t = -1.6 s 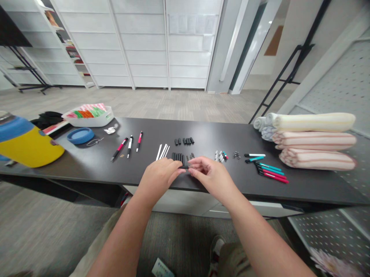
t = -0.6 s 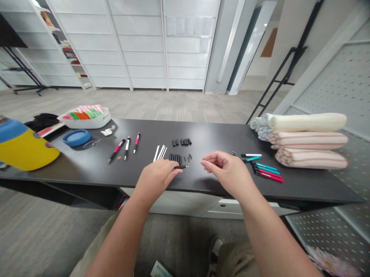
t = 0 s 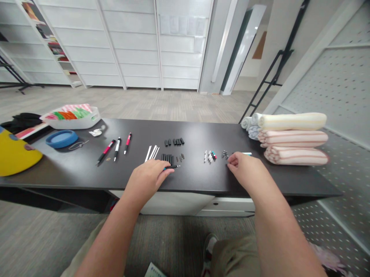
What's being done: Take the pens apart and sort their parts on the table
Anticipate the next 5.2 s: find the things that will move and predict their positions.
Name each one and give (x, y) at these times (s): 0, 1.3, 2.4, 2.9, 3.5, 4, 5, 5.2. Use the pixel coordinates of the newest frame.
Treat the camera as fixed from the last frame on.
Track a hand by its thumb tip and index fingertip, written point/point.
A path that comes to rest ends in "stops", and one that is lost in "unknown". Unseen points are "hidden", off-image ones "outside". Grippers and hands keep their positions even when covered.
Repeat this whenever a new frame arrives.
teal pen barrel: (165, 168) (172, 170) (175, 175) hidden hidden (175, 170) hidden hidden
black rubber pen grip: (172, 167) (177, 170) (179, 175) (181, 172) (181, 170) (181, 168) (181, 172) (180, 172)
left hand: (171, 171)/(169, 167) (173, 175)/(173, 172) (177, 177)/(169, 180) (176, 177)/(179, 173) (173, 175)/(173, 179) (177, 173)/(176, 171) (175, 175)/(170, 180) (178, 175)/(169, 181)
right hand: (231, 166)/(230, 165) (180, 171)/(180, 177) (180, 174)/(180, 180) (179, 174)/(179, 175) (180, 174)/(179, 173) (184, 169)/(183, 169) (180, 174)/(179, 174) (182, 172)/(179, 173)

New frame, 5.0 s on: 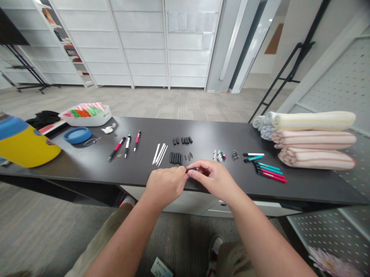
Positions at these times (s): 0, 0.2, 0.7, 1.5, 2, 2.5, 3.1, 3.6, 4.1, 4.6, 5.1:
teal pen barrel: hidden hidden (180, 172) (174, 168) (177, 166) (185, 172) (189, 171) (188, 172) stops
black rubber pen grip: (190, 170) (188, 171) (191, 169) (198, 139) (191, 139) stops
black pen front tube: hidden hidden (186, 170) (181, 165) (183, 163) (189, 172) (193, 171) (193, 172) stops
left hand: (184, 174)/(179, 178) (186, 173)/(178, 179) (189, 172)/(174, 178) (183, 166)/(172, 175) (185, 167)/(175, 173) (189, 175)/(184, 173) (189, 176)/(184, 174) (189, 176)/(183, 176) (187, 176)/(181, 177) stops
right hand: (189, 172)/(187, 172) (192, 170)/(188, 172) (195, 167)/(193, 169) (203, 140)/(203, 141) (196, 138)/(194, 139) (188, 169)/(196, 181) (194, 172)/(194, 171) (194, 172)/(192, 172) (193, 172)/(190, 172) (193, 172)/(190, 176) (193, 172)/(191, 177)

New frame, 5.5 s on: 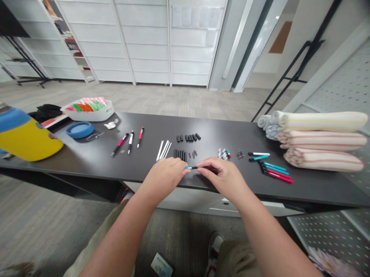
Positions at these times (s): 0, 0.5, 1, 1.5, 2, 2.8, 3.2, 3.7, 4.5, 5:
teal pen barrel: (187, 168) (178, 164) (174, 162) (179, 164) (177, 164) (164, 159) stops
black pen front tube: (195, 168) (200, 162) (199, 160) (195, 163) (195, 163) (194, 165) (189, 160) (191, 165) (188, 167) (188, 171)
small pen spring: hidden (192, 163) (184, 160) (189, 160) (188, 161) (177, 150) stops
white ink refill: hidden (185, 163) (180, 161) (185, 161) (183, 162) (172, 153) stops
left hand: (189, 171)/(184, 172) (176, 167)/(177, 167) (173, 165)/(174, 165) (186, 168)/(184, 162) (180, 165)/(182, 164) (173, 157)/(172, 160) stops
right hand: (200, 169)/(197, 169) (202, 165)/(200, 163) (202, 163)/(201, 162) (199, 166)/(197, 165) (200, 166)/(198, 165) (197, 165)/(196, 166) (192, 164)/(190, 165) (197, 161)/(191, 162) (194, 165)/(187, 165) (188, 172)/(187, 167)

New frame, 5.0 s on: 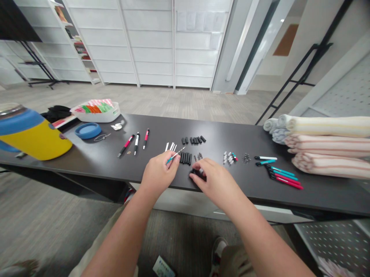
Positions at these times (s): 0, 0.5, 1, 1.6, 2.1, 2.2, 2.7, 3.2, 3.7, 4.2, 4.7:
teal pen barrel: (169, 160) (169, 160) (170, 160) (170, 160) (174, 168) (174, 166) (172, 163) stops
black pen front tube: (194, 173) (191, 166) (192, 160) stops
small pen spring: (182, 149) (183, 150) (183, 150) (183, 149) (189, 162) (189, 161) (206, 155) (205, 157) (205, 156) (203, 156) (201, 156)
white ink refill: (177, 153) (178, 153) (179, 153) (178, 153) (182, 164) (183, 163) (181, 156) stops
left hand: (177, 158)/(176, 162) (177, 158)/(176, 162) (178, 158)/(176, 162) (178, 159)/(177, 162) (185, 166)/(186, 169) (185, 165)/(186, 167) (180, 161)/(180, 164) stops
right hand: (194, 174)/(193, 169) (193, 168)/(192, 168) (204, 157)/(200, 155) (200, 159)/(198, 156) (192, 164)/(189, 164) (193, 163)/(191, 164) (210, 157)/(210, 160) (209, 159)/(208, 162) (208, 158)/(209, 162) (207, 158)/(206, 159) (206, 158)/(202, 157)

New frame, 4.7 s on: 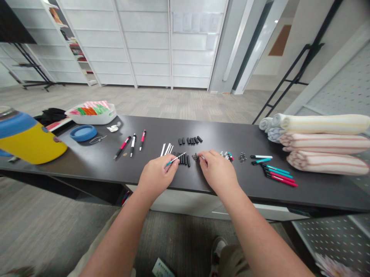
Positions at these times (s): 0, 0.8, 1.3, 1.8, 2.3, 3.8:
small pen spring: (197, 156) (190, 161) (189, 166) (203, 154) (201, 157) (197, 157)
white ink refill: (178, 157) (183, 163) (186, 166) (178, 157) stops
left hand: (177, 162)/(176, 166) (181, 167)/(179, 168) (183, 169)/(181, 173) (171, 163)/(173, 167) stops
right hand: (202, 158)/(199, 157) (191, 165)/(189, 157) (193, 167)/(189, 169) (208, 157)/(205, 158) (204, 157)/(204, 160) (200, 159)/(200, 163)

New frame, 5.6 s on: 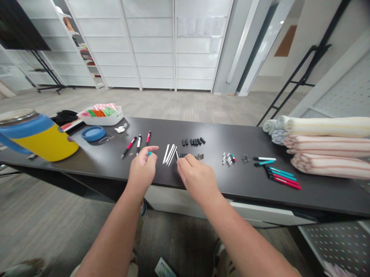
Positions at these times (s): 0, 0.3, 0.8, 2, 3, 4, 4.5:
teal pen barrel: (150, 154) (150, 153) (151, 154) (177, 159) (186, 159) stops
left hand: (153, 156)/(157, 150) (152, 157)/(158, 150) (153, 157)/(159, 150) (174, 152)/(172, 152) (183, 153)/(180, 157) stops
right hand: (182, 165)/(181, 168) (176, 164)/(175, 168) (178, 165)/(177, 167) (187, 168)/(188, 179) (197, 166)/(194, 166) (198, 166)/(196, 169) (198, 164)/(196, 165)

